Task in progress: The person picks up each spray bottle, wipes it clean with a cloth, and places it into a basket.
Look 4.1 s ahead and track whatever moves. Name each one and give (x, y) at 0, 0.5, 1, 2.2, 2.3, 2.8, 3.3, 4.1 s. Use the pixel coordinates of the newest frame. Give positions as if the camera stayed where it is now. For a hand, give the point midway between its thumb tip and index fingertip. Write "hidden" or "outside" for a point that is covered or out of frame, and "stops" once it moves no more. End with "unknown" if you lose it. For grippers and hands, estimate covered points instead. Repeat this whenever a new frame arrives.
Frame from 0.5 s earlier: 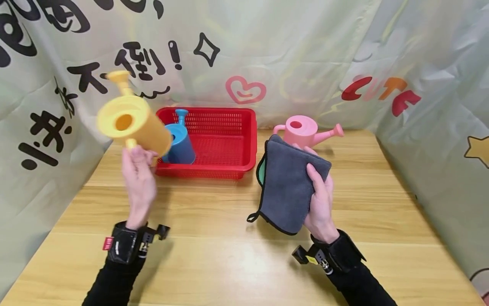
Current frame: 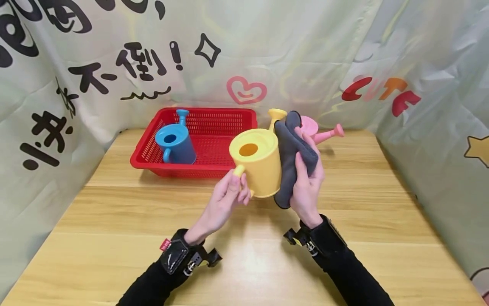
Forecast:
yellow watering can: (258, 162) (263, 159) (264, 157) (241, 157) (240, 159) (256, 167) (252, 160) (256, 158)
dark gray cloth: (291, 157) (291, 161) (295, 152) (272, 153) (269, 154) (277, 157) (276, 151) (293, 184)
left hand: (243, 182) (262, 184) (263, 185) (253, 172) (252, 174) (251, 175) (247, 176) (218, 162)
right hand: (305, 142) (296, 142) (297, 145) (256, 167) (257, 166) (277, 155) (280, 156) (300, 151)

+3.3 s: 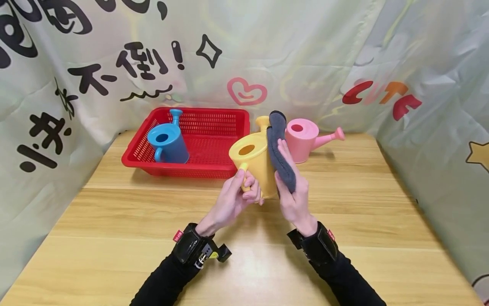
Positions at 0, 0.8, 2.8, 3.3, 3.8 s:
yellow watering can: (254, 163) (259, 162) (234, 189) (238, 198) (230, 191)
dark gray cloth: (279, 155) (295, 187) (265, 165) (266, 184) (267, 203)
left hand: (249, 179) (220, 165) (220, 160) (224, 161) (216, 160)
right hand: (282, 159) (302, 154) (271, 174) unknown

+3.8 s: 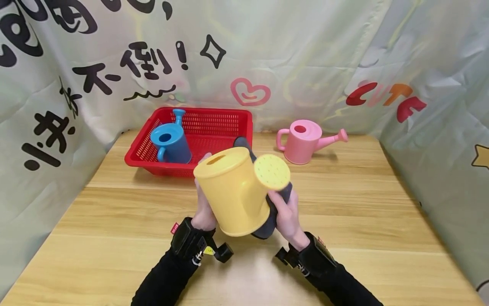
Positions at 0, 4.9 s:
yellow watering can: (233, 191) (242, 203)
left hand: (219, 160) (227, 173)

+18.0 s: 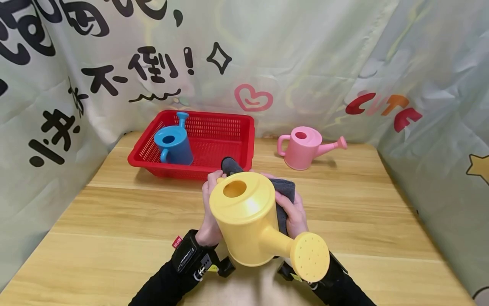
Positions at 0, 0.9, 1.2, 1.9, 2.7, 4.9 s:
yellow watering can: (247, 218) (245, 221) (244, 221) (245, 220) (245, 220) (227, 195)
dark gray cloth: (282, 194) (281, 193) (281, 192) (281, 191) (281, 191) (275, 221)
left hand: (235, 180) (239, 189) (236, 185) (236, 186) (237, 188) (201, 168)
right hand: (274, 183) (274, 187) (273, 188) (274, 187) (273, 188) (287, 195)

